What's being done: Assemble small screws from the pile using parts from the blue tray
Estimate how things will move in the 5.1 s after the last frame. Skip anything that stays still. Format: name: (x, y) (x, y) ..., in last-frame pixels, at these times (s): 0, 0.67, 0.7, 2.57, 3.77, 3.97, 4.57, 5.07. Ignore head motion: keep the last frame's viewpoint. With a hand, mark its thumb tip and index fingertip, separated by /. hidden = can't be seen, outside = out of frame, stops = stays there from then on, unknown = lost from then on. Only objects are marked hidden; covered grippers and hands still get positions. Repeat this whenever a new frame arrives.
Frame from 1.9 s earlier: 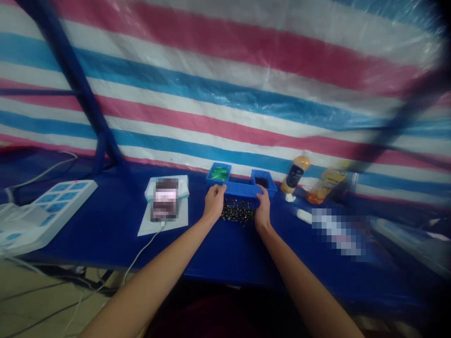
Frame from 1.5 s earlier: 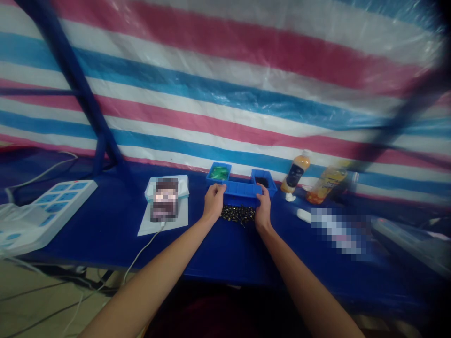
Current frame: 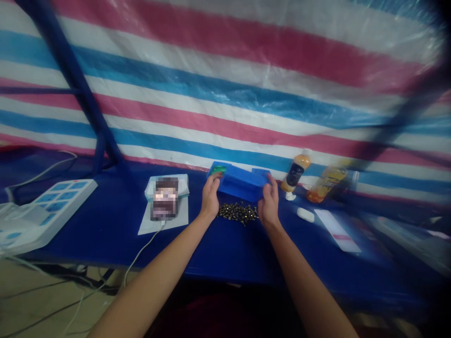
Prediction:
blue plastic tray: (242, 183) (249, 171) (249, 171) (240, 177) stops
blue plastic tray: (262, 174) (262, 174) (262, 174) (262, 174) (262, 174) (265, 180) (262, 172) (252, 169)
pile of small black screws: (262, 180) (262, 180) (262, 180) (262, 180) (262, 180) (262, 182) (261, 174) (249, 173)
left hand: (218, 178)/(223, 175) (237, 191)/(237, 177) (237, 191)/(238, 178) (232, 192)/(232, 188) (233, 197)/(227, 185) (233, 197)/(227, 185) (233, 193)/(227, 183) (223, 179)/(220, 169)
right hand: (268, 184)/(269, 174) (257, 185)/(259, 183) (257, 185)/(259, 183) unknown

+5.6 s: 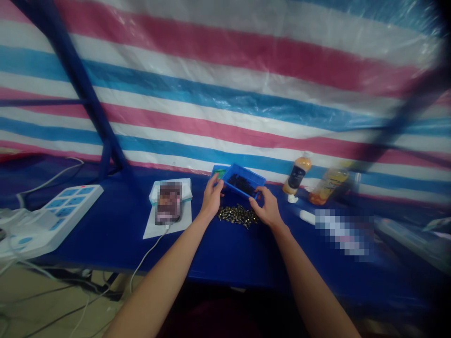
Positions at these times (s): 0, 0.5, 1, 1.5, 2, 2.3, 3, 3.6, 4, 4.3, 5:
pile of small black screws: (242, 184) (242, 185) (242, 188) (243, 192) (242, 193) (242, 193) (243, 194) (243, 204) stops
left hand: (222, 181)/(220, 174) (225, 186)/(223, 184) unknown
right hand: (252, 198)/(254, 192) (258, 196)/(263, 181) (258, 194)/(261, 186) (258, 194)/(262, 186) (258, 197)/(262, 188) (258, 197)/(262, 191) (259, 198)/(262, 193) (259, 198)/(262, 195) (259, 198)/(262, 196) (259, 197)/(262, 196) (259, 193)/(263, 194)

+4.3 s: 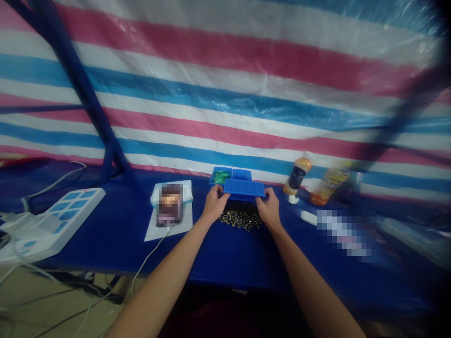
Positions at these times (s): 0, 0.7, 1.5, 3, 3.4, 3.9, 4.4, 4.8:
blue plastic tray: (245, 189) (245, 186) (271, 176) hidden (265, 181) stops
blue plastic tray: (221, 176) (221, 176) (221, 176) (217, 175) (250, 172) (285, 187) (283, 191) (269, 187)
bunch of green plastic packets: (221, 177) (221, 177) (221, 177) (217, 175) (254, 172) (287, 186) (272, 197) (267, 212)
left hand: (229, 191)/(225, 195) (228, 191)/(224, 189) (228, 191)/(228, 185) (222, 185)/(216, 181) (246, 191)/(240, 184) (245, 193)/(240, 178) (237, 194)/(236, 188) (238, 194)/(237, 189)
right hand: (260, 198)/(262, 197) (259, 194)/(264, 195) (274, 189)/(279, 193) unknown

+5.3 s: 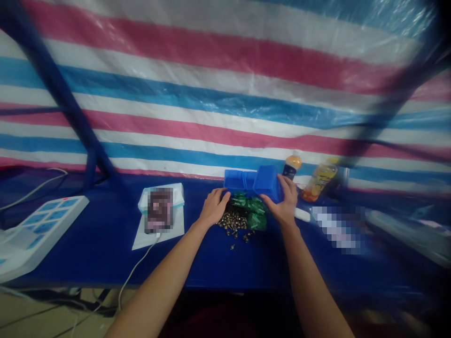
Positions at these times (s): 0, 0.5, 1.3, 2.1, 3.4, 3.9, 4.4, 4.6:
blue plastic tray: (268, 183) (252, 184) (215, 179) stops
small green plastic packet: hidden hidden hidden hidden (261, 190) (242, 191) (252, 188) (238, 187)
left hand: (228, 194)/(228, 190) (248, 209)/(238, 185) (221, 188)/(212, 181) (223, 192)/(220, 185) (223, 189)/(223, 188) (242, 198)/(240, 195) (237, 193)/(232, 186) (236, 190)/(233, 186)
right hand: (262, 195)/(278, 176) (266, 185)/(257, 176) (260, 200)/(258, 191) (260, 198)/(257, 193) (268, 188)/(266, 184) (253, 189)/(251, 186) (255, 189)/(258, 185) (242, 190)/(245, 188)

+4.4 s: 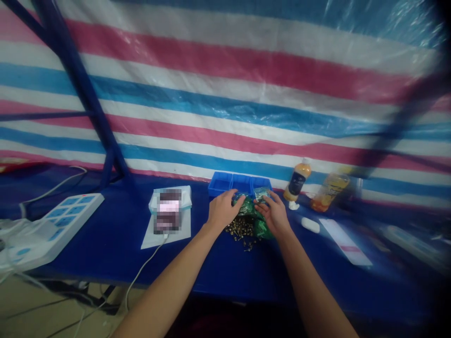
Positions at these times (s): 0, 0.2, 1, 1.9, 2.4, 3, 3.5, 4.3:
small green plastic packet: (260, 194) (247, 193) (242, 196) (241, 195) (222, 184) stops
left hand: (244, 199)/(240, 191) (244, 196)/(241, 191) (241, 199)/(238, 205) (241, 199)/(240, 196) (223, 173)/(216, 167) (236, 200)/(237, 198) (240, 199)/(239, 197) (239, 198)/(238, 201)
right hand: (262, 195)/(265, 191) (250, 196)/(252, 193) (245, 198)/(244, 200) (244, 197)/(243, 197) (251, 195)/(251, 188) (245, 205)/(245, 198) (252, 194)/(252, 191) (244, 199)/(243, 200)

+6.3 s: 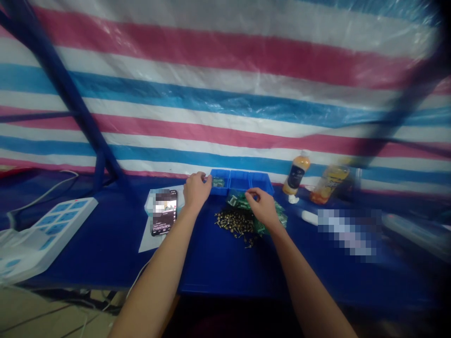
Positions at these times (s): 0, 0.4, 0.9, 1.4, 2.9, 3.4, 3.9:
small green plastic packet: (236, 200) (236, 200) (241, 190) (241, 190) (243, 193) (243, 193) (230, 177)
left hand: (212, 177)/(208, 176) (229, 190)/(230, 190) (238, 194)/(236, 193) (239, 195)/(237, 196) (241, 196)/(240, 200) (242, 197)/(239, 199) (227, 175)/(227, 177)
right hand: (246, 194)/(246, 193) (234, 203)/(234, 200) (247, 193)/(248, 189) (246, 193)/(247, 190) (244, 193)/(241, 193) (244, 194)/(242, 194) (256, 187)/(252, 186)

